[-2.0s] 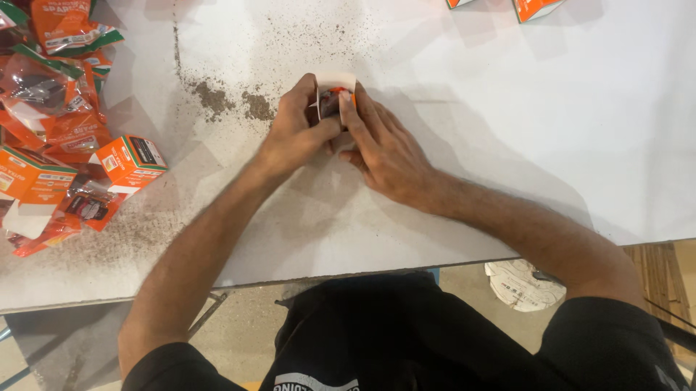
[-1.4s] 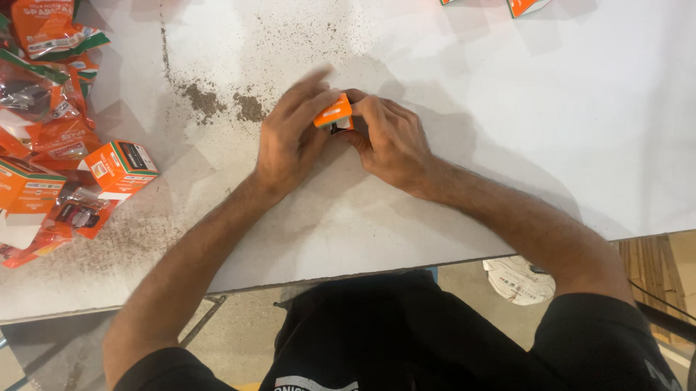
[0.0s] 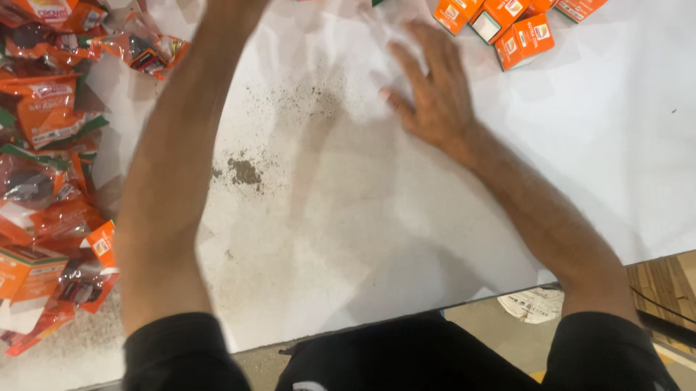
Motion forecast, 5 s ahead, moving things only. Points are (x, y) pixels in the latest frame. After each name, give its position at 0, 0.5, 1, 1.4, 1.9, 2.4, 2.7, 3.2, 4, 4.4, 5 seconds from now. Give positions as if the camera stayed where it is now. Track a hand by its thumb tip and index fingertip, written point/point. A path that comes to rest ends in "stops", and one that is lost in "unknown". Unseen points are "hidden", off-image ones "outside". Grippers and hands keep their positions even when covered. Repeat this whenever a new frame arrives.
small orange carton: hidden (387, 64) (354, 101) (345, 145) (341, 144) (325, 144) (327, 146) (333, 151) (395, 30) (395, 30) hidden
orange plastic parts packet: hidden hidden (278, 20) (327, 158) (337, 145) (323, 138) hidden hidden hidden hidden hidden
right hand: (383, 81)/(391, 32) (380, 82)/(376, 44) (359, 124)/(364, 73) (350, 161)/(340, 123) (348, 166)/(342, 120) (342, 167)/(327, 135) (342, 168)/(334, 147) (349, 161)/(351, 133) (349, 133)/(357, 92) (336, 164)/(323, 128) (331, 179)/(330, 133)

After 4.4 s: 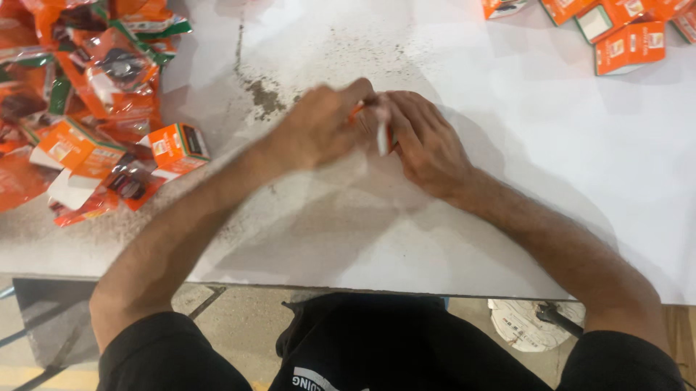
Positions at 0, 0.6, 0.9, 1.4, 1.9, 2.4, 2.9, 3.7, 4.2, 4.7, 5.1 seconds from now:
small orange carton: (372, 122) (385, 123) (396, 126) (378, 119) (377, 118) (384, 124) (387, 122) (488, 30) stops
orange plastic parts packet: hidden (326, 86) (378, 130) (373, 117) (372, 119) hidden hidden hidden hidden hidden hidden
small orange carton: hidden hidden (197, 5) (197, 5) (197, 5) (197, 5) (197, 5) (204, 13) (419, 90) (403, 104) (395, 121)
left hand: (361, 109)/(355, 103) (320, 101)/(322, 84) (367, 123)/(369, 119) (359, 112)/(344, 81) (354, 112)/(366, 109) (381, 137)/(386, 115) (378, 135)/(371, 132) (237, 44)/outside outside/(378, 6) unknown
right hand: (385, 139)/(386, 98) (377, 152)/(389, 106) (381, 153)/(387, 104) (381, 151)/(392, 101) (380, 146)/(379, 111) (388, 142)/(403, 117) (383, 140)/(394, 122) (394, 108)/(426, 58) (399, 118)/(417, 62) (388, 136)/(407, 86) (386, 152)/(395, 107)

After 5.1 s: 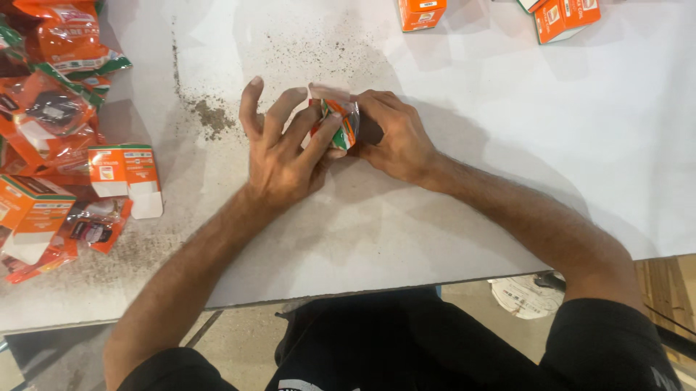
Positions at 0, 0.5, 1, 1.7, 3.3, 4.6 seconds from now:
small orange carton: (346, 117) (333, 113) (327, 117) (335, 120) (437, 12) (437, 12)
orange plastic parts packet: (338, 123) (325, 116) (324, 120) hidden hidden hidden
small orange carton: hidden hidden hidden hidden (348, 96) (319, 111)
left hand: (345, 140)/(335, 119) (323, 108)/(305, 85) (305, 119)/(320, 112) (337, 130)/(331, 118) unknown
right hand: (347, 149)/(347, 103) (346, 150)/(346, 90) (338, 148)/(333, 112) (348, 143)/(363, 114) (348, 128)/(352, 80) (346, 140)/(335, 98)

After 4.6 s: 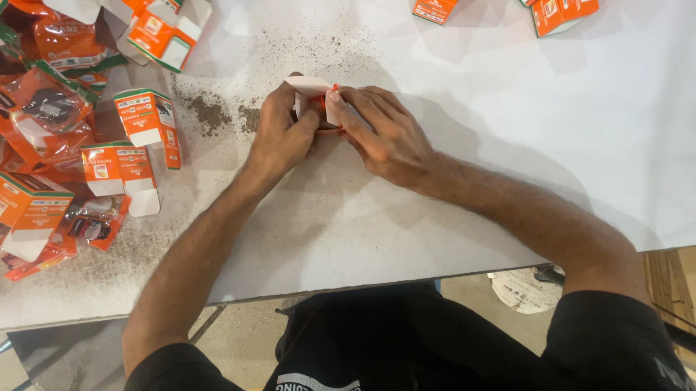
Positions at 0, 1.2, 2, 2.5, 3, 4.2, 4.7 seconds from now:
small orange carton: (319, 106) (340, 117) hidden hidden hidden hidden hidden
small orange carton: hidden hidden outside (387, 36) (347, 87) (334, 93) (336, 96)
orange plastic parts packet: hidden hidden hidden hidden (301, 11) (337, 101) (337, 104)
left hand: (318, 104)/(327, 91) (349, 148)/(339, 109) (294, 55)/(285, 25) (365, 6)/outside (289, 18)/outside (331, 89)/(319, 86) (333, 90)/(327, 78)
right hand: (346, 136)/(334, 92) (336, 148)/(360, 100) unknown

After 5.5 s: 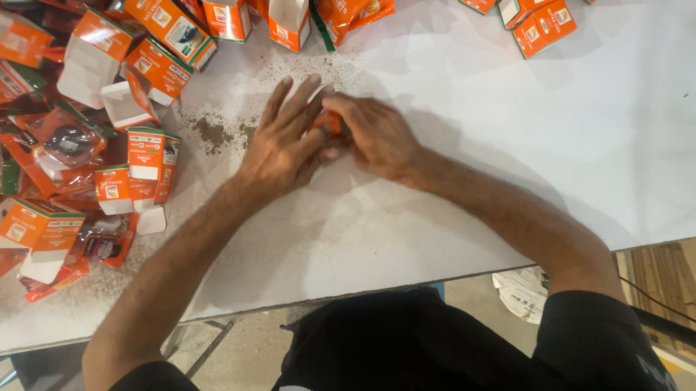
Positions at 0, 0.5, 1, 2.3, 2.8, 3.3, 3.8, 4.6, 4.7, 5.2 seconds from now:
small orange carton: (226, 17) (355, 79) (356, 101) (338, 112) (341, 116) (350, 119) (351, 119) (485, 53) stops
orange plastic parts packet: hidden hidden outside (337, 113) hidden hidden hidden hidden hidden hidden
small orange carton: hidden hidden hidden hidden hidden (208, 72) (208, 72) (355, 133) (342, 134) (351, 150)
orange plastic parts packet: hidden hidden hidden (254, 85) (254, 85) (254, 85) (254, 85) (245, 83) (244, 83) (294, 129)
left hand: (332, 147)/(317, 127) (345, 86)/(356, 67) (328, 14)/outside (338, 110)/(332, 101) (339, 115)/(336, 109) (343, 143)/(344, 120) (345, 150)/(339, 141) (280, 106)/(267, 74) (266, 104)/(256, 71) (296, 148)/(286, 118)
right hand: (349, 127)/(336, 91) (346, 112)/(369, 51) (354, 134)/(363, 86) (349, 146)/(353, 98) (352, 143)/(352, 112) (357, 143)/(365, 109) (355, 146)/(352, 98) (352, 163)/(361, 105) (350, 164)/(357, 109) (349, 184)/(356, 135)

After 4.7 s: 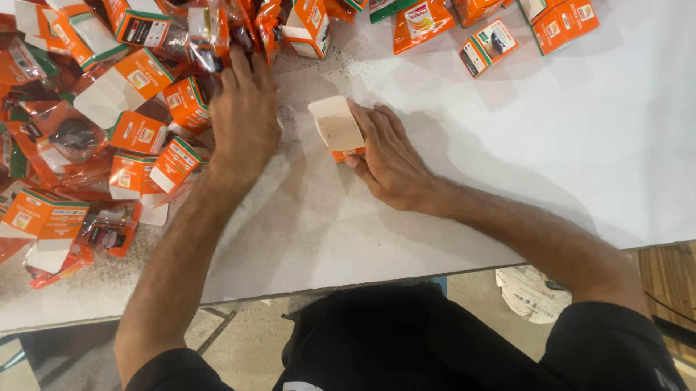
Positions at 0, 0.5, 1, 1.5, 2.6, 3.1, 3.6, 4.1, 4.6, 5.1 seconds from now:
small orange carton: (340, 130) (349, 147) (352, 148) (336, 141) (355, 144) (477, 37) hidden hidden hidden hidden
orange plastic parts packet: (241, 76) (292, 124) (345, 147) (328, 144) hidden hidden hidden hidden hidden hidden
small orange carton: (307, 27) (307, 27) (307, 27) (307, 27) (307, 27) (307, 27) (371, 125) (360, 134) (374, 146) (355, 137)
orange plastic parts packet: hidden hidden hidden hidden hidden hidden (276, 26) (274, 75) (354, 147) (352, 143)
left hand: (264, 97)/(254, 64) (294, 143)/(284, 113) (346, 161)/(342, 142) (336, 136)/(333, 128) (346, 167)/(342, 155) (315, 83)/(305, 43) (320, 76)/(306, 49) (299, 120)/(298, 81) (345, 167)/(347, 154) (354, 139)/(350, 122)
right hand: (349, 160)/(357, 104) (347, 180)/(355, 131) (352, 177)/(356, 132) (351, 170)/(347, 134) (358, 167)/(366, 137) (455, 71)/(484, 12) (368, 156)/(373, 103) (363, 162)/(368, 113) (364, 172)/(363, 126) (365, 169)/(366, 120)

